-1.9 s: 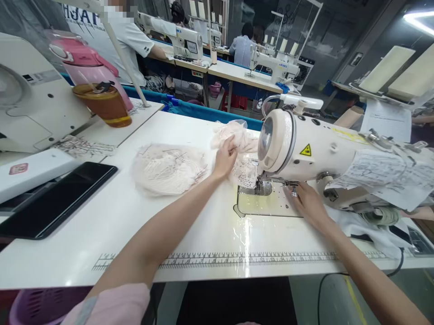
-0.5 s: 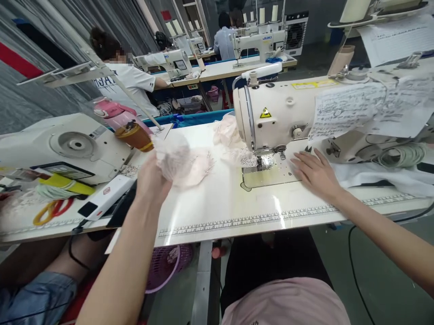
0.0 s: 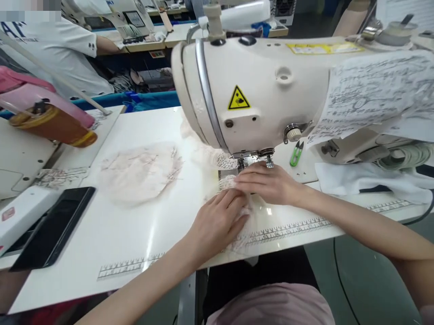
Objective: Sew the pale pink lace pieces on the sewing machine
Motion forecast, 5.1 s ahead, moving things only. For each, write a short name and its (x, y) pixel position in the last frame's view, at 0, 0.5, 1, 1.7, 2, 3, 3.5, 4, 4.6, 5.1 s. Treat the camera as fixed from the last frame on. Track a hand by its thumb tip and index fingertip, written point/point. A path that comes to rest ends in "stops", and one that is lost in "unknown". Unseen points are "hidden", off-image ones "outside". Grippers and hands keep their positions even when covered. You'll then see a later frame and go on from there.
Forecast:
pale pink lace piece: (237, 221) (234, 208) (232, 200) (230, 193) (228, 192) (225, 174) (230, 177) stops
left hand: (246, 213)/(247, 206) (237, 191)/(246, 174) (237, 185)/(245, 169) (236, 183)/(243, 168) (234, 182)/(243, 170) (221, 176)/(233, 178) (231, 180)/(240, 173) (230, 182)/(242, 172) (223, 182)/(241, 171) (230, 184)/(242, 171)
right hand: (254, 181)/(238, 186) (256, 176)/(245, 178) (256, 174)/(244, 174) (255, 174)/(244, 172) (256, 173)/(244, 173) (249, 178)/(243, 181) unknown

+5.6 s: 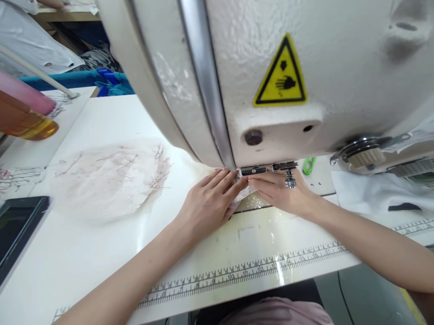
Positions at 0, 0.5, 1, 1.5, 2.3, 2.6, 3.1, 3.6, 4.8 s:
pale pink lace piece: (225, 182) (221, 179) (217, 177) (215, 175) (215, 173) (216, 171) (218, 173) (219, 173) (219, 183)
left hand: (236, 195)/(247, 178) (236, 201)/(247, 184) (231, 197)/(244, 183) (236, 196)/(241, 180) (235, 199)/(243, 181) (236, 197)/(244, 180) (234, 196)/(246, 181) (230, 195)/(240, 189) (235, 206)/(226, 214)
right hand: (256, 181)/(251, 187) (262, 181)/(252, 185) (255, 188)/(243, 193) (257, 186)/(244, 192) (257, 183)/(252, 183) (258, 180)/(251, 180) (261, 177)/(251, 178) (260, 184)/(244, 186) (245, 211)/(245, 212)

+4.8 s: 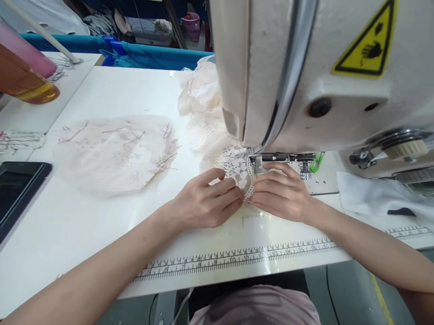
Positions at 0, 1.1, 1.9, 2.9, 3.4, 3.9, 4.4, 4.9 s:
pale pink lace piece: (229, 169) (231, 165) (231, 165) (231, 162) (225, 159) (226, 156) (220, 153) (221, 151)
left hand: (243, 192)/(233, 200) (238, 194)/(253, 174) (243, 191)/(254, 171) (247, 190)/(256, 179) (245, 185)/(247, 176) (241, 178)/(246, 172) (237, 178)/(249, 166) (239, 178)/(250, 165)
right hand: (253, 198)/(252, 199) (251, 196)/(248, 199) (259, 188)/(252, 195) (267, 178)/(259, 184) (260, 180)/(250, 185) (259, 176)/(248, 184) (261, 172)/(249, 173) (260, 169)/(253, 167)

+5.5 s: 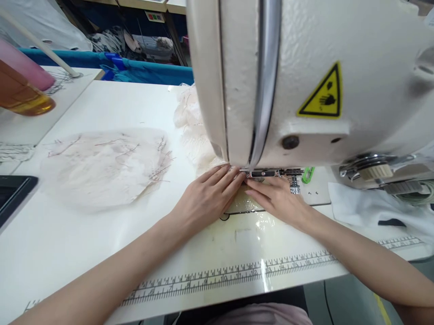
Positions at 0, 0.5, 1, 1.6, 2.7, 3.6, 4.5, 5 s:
pale pink lace piece: (106, 169) (106, 169) (106, 169) (106, 169) hidden (247, 225) (232, 212) (234, 212)
right hand: (250, 193)/(244, 183) (252, 192)/(245, 182) (250, 192)/(245, 178) (257, 186)/(252, 175) (259, 186)/(257, 176) (273, 182)/(257, 188) (262, 181)/(249, 174) (260, 188)/(249, 177)

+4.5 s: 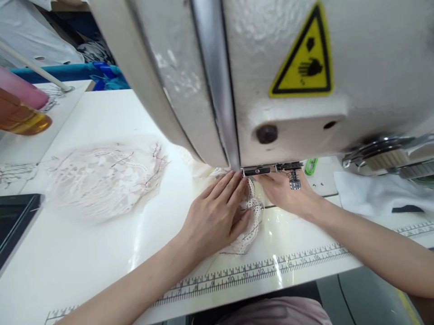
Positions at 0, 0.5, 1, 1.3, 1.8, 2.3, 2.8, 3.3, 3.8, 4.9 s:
pale pink lace piece: (234, 212) (237, 213) (239, 212) (241, 213) (237, 201) (236, 197) (236, 196) (236, 195) (235, 193) (227, 189)
left hand: (252, 212)/(249, 178) (252, 211)/(249, 179) (253, 211)/(250, 178) (252, 227)/(256, 202) (220, 237)/(221, 228) (243, 214)/(244, 215) (244, 216)/(248, 208) (242, 215)/(248, 208) (244, 210)/(253, 202) (227, 200)/(237, 195)
right hand: (262, 177)/(249, 171) (261, 185)/(249, 174) (267, 175)/(254, 176) (270, 186)/(257, 196) (268, 204)/(260, 205) (258, 204)/(253, 204) (257, 205)/(253, 207) (258, 200)/(253, 204) (261, 193)/(255, 192) (253, 193)/(244, 201)

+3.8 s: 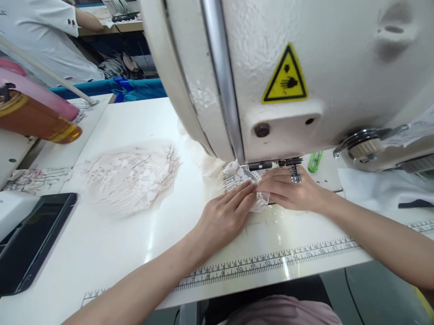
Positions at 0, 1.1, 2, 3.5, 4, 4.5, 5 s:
pale pink lace piece: (241, 188) (233, 185) (230, 181) (230, 180) (229, 179) stops
left hand: (249, 205)/(257, 197) (233, 196)/(243, 192) (245, 196)/(252, 179) (238, 194)/(248, 182) (237, 194)/(249, 178) (240, 194)/(249, 176) (244, 195)/(250, 176)
right hand: (265, 189)/(259, 188) (257, 189)/(249, 196) (263, 180)/(255, 184) (254, 187)/(246, 192) (257, 189)/(246, 196) (259, 187)/(248, 193) (265, 180)/(257, 183)

